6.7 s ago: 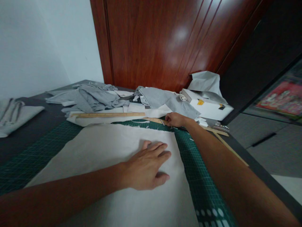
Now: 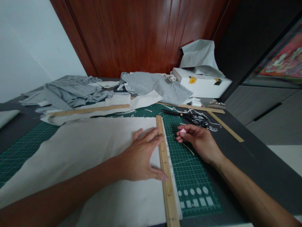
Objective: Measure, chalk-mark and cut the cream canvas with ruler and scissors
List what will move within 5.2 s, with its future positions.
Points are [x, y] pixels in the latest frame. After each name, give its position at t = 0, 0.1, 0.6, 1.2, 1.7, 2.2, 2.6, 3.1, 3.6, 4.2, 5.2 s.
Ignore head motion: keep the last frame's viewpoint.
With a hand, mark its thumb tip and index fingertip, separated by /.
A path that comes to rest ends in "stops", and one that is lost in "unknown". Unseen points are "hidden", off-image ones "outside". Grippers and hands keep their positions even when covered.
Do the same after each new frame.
pink tailor's chalk: [183, 131] [182, 130] [168, 114] [165, 115] [165, 116] [164, 117] [164, 117] [163, 116] [163, 116] [164, 120] [164, 119]
right hand: [178, 132]/[177, 129] [177, 130]/[178, 130] [164, 111]/[167, 114] [162, 114]/[164, 115] [162, 114]/[164, 115] [161, 116]/[163, 117] [162, 115]/[163, 116] [160, 114]/[163, 115] [159, 114]/[162, 116] [160, 119]/[163, 120] [160, 118]/[163, 120]

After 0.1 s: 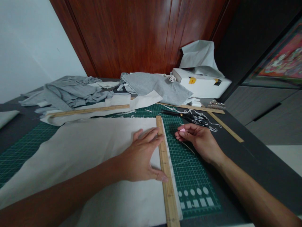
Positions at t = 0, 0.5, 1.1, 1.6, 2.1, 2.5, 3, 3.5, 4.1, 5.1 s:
pink tailor's chalk: [182, 131] [168, 114] [165, 115] [165, 116] [164, 117] [164, 117] [163, 116] [163, 116] [164, 121] [164, 119]
right hand: [178, 130]/[178, 130] [164, 112]/[167, 114] [162, 115]/[164, 115] [162, 115]/[164, 115] [161, 116]/[163, 117] [162, 115]/[163, 117] [160, 115]/[163, 116] [159, 115]/[162, 116] [160, 119]/[163, 121] [160, 119]/[163, 120]

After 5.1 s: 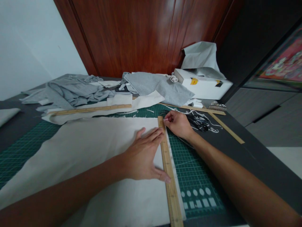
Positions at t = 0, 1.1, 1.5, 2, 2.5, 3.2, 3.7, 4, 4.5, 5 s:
pink tailor's chalk: [166, 120] [174, 111] [170, 116] [171, 112] [172, 111] [182, 104] [188, 102] [187, 103] [184, 104] [181, 107]
right hand: [162, 119]/[165, 120] [171, 110]/[172, 112] [168, 115]/[168, 115] [168, 112]/[170, 112] [170, 112]/[173, 112] [181, 104]/[184, 104] [187, 102]/[191, 102] [186, 103]/[190, 103] [182, 104]/[186, 104] [179, 108]/[183, 106]

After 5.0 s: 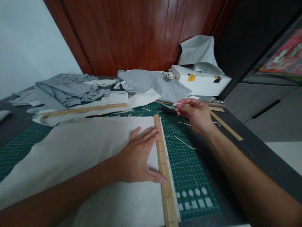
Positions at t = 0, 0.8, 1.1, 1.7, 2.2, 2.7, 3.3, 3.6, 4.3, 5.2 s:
pink tailor's chalk: [176, 105] [166, 115] [165, 116] [164, 117] [163, 117] [166, 119] [164, 128] [163, 130] [165, 122] [161, 118]
right hand: [174, 106]/[178, 104] [163, 115]/[166, 114] [162, 115]/[165, 114] [161, 114]/[164, 117] [161, 115]/[163, 117] [163, 115]/[166, 117] [160, 125]/[165, 128] [159, 126]/[163, 130] [162, 119]/[165, 123] [159, 115]/[161, 117]

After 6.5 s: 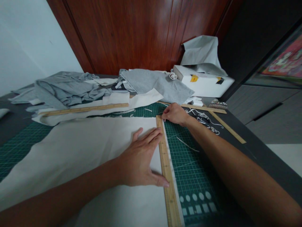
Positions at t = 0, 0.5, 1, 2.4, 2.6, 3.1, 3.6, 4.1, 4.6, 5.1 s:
pink tailor's chalk: [164, 120] [165, 119] [164, 120] [163, 113] [167, 107] [166, 120] [165, 120] [164, 120] [164, 121] [164, 124]
right hand: [159, 115]/[163, 117] [162, 115]/[165, 117] [159, 116]/[163, 118] [159, 108]/[163, 111] [165, 104]/[166, 105] [164, 119]/[165, 119] [162, 120]/[164, 121] [162, 120]/[163, 121] [160, 121]/[162, 122] [162, 124]/[164, 126]

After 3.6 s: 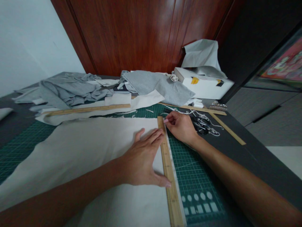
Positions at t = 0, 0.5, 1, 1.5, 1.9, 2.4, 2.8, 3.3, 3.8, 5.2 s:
pink tailor's chalk: [166, 121] [166, 121] [165, 122] [166, 125] [167, 129] [169, 138] [171, 147] [173, 156] [180, 145] [172, 148]
right hand: [164, 120]/[166, 122] [163, 121]/[165, 122] [161, 122]/[164, 123] [164, 125]/[165, 126] [167, 130]/[167, 131] [170, 139]/[169, 141] [171, 146]/[171, 151] [172, 156]/[173, 161] [181, 145]/[175, 145] [168, 147]/[169, 149]

